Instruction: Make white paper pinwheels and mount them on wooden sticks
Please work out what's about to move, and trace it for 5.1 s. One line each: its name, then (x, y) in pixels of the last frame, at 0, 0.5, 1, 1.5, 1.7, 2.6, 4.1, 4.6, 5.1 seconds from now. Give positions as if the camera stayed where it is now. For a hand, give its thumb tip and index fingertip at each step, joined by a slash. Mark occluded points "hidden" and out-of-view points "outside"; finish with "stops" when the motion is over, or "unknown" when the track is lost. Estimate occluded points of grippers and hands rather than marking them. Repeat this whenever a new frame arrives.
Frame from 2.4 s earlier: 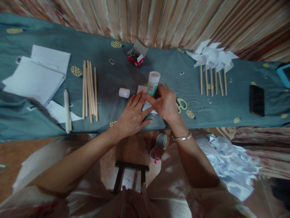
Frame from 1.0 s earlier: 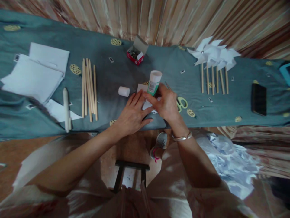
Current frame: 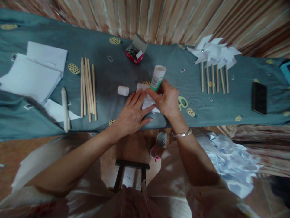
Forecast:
green and white glue stick: (157, 79) (154, 81) (166, 76) (171, 77) (165, 78) (152, 82) (120, 82) stops
white glue stick cap: (123, 91) (123, 91) (123, 91) (126, 91) (123, 91) (132, 94) (106, 86) stops
left hand: (151, 119)/(155, 106) (152, 119)/(155, 107) (151, 119)/(154, 106) (131, 99)/(135, 79) (124, 96)/(128, 84) (135, 98)/(133, 90) (116, 88)/(116, 80) (143, 112)/(147, 105) (143, 113)/(147, 105)
right hand: (146, 89)/(153, 89) (143, 91)/(150, 91) (153, 84)/(159, 87) (168, 71)/(164, 80) (163, 74)/(160, 80) (148, 80)/(147, 85) (159, 97)/(150, 95) (156, 96)/(152, 97) (152, 94)/(154, 96)

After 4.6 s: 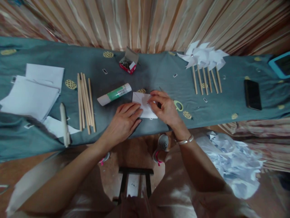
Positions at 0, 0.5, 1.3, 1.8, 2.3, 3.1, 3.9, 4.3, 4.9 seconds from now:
left hand: (140, 120)/(144, 113) (141, 120)/(144, 113) (142, 120)/(143, 112) (143, 118)/(142, 118) (138, 120)/(138, 119) (141, 129)/(148, 125) (141, 128)/(146, 127) stops
right hand: (152, 103)/(148, 104) (148, 101)/(150, 103) (156, 96)/(152, 95) (159, 101)/(154, 101) (157, 119)/(153, 113) (149, 122)/(147, 123) (149, 119)/(148, 121) stops

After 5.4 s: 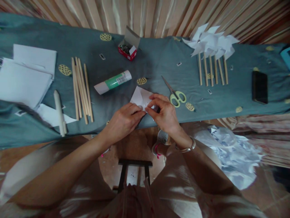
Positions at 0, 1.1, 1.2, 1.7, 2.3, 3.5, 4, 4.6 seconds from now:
left hand: (142, 117)/(145, 116) (141, 117)/(145, 117) (142, 117)/(145, 117) (139, 115)/(143, 113) (138, 112)/(138, 109) (141, 120)/(141, 121) (141, 122)/(147, 118) (142, 121)/(145, 119)
right hand: (148, 108)/(148, 108) (148, 112)/(142, 109) (147, 111)/(141, 108) (160, 108)/(152, 95) (159, 109)/(150, 100) (150, 115)/(149, 113) (150, 112)/(148, 114) (150, 112)/(149, 113)

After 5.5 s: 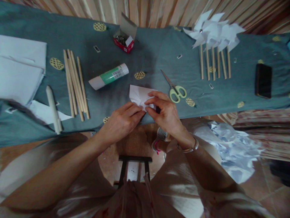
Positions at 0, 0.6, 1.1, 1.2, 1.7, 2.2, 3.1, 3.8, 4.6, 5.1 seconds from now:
left hand: (140, 118)/(144, 116) (140, 117)/(144, 116) (142, 118)/(143, 116) (143, 118)/(143, 116) (142, 116)/(145, 114) (130, 104)/(134, 104) (140, 114)/(141, 113) (139, 115)/(139, 115) (140, 117)/(144, 113) (139, 118)/(144, 116)
right hand: (148, 108)/(144, 106) (148, 108)/(142, 105) (145, 111)/(137, 110) (144, 111)/(136, 110) (151, 106)/(143, 103) (157, 101)/(150, 94) (158, 107)/(149, 103) (153, 112)/(151, 109) (148, 105)/(146, 107) (146, 105)/(145, 107)

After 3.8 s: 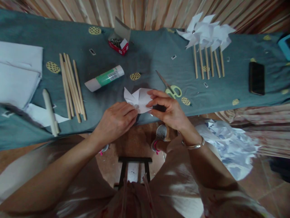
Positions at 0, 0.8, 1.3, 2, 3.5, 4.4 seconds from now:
left hand: (135, 115)/(136, 116) (136, 117)/(140, 114) (136, 118)/(140, 117) (136, 119)/(139, 117) (138, 118)/(140, 115) (129, 107)/(134, 107)
right hand: (150, 112)/(146, 109) (144, 106)/(142, 107) (143, 105)/(141, 107) (142, 106)/(141, 106) (142, 110)/(135, 107) (153, 102)/(149, 96)

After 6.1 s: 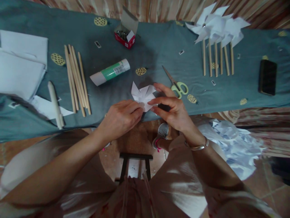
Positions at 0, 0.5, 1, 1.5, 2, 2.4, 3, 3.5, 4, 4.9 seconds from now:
left hand: (141, 113)/(141, 114) (143, 114)/(146, 109) (141, 115)/(147, 112) (142, 114)/(145, 114) (143, 114)/(145, 113) (143, 114)/(146, 113) (143, 114)/(145, 113) stops
right hand: (151, 109)/(148, 106) (151, 107)/(150, 107) (150, 105)/(148, 107) (149, 104)/(149, 106) (150, 104)/(149, 106) (153, 104)/(146, 104) (151, 108)/(141, 103) stops

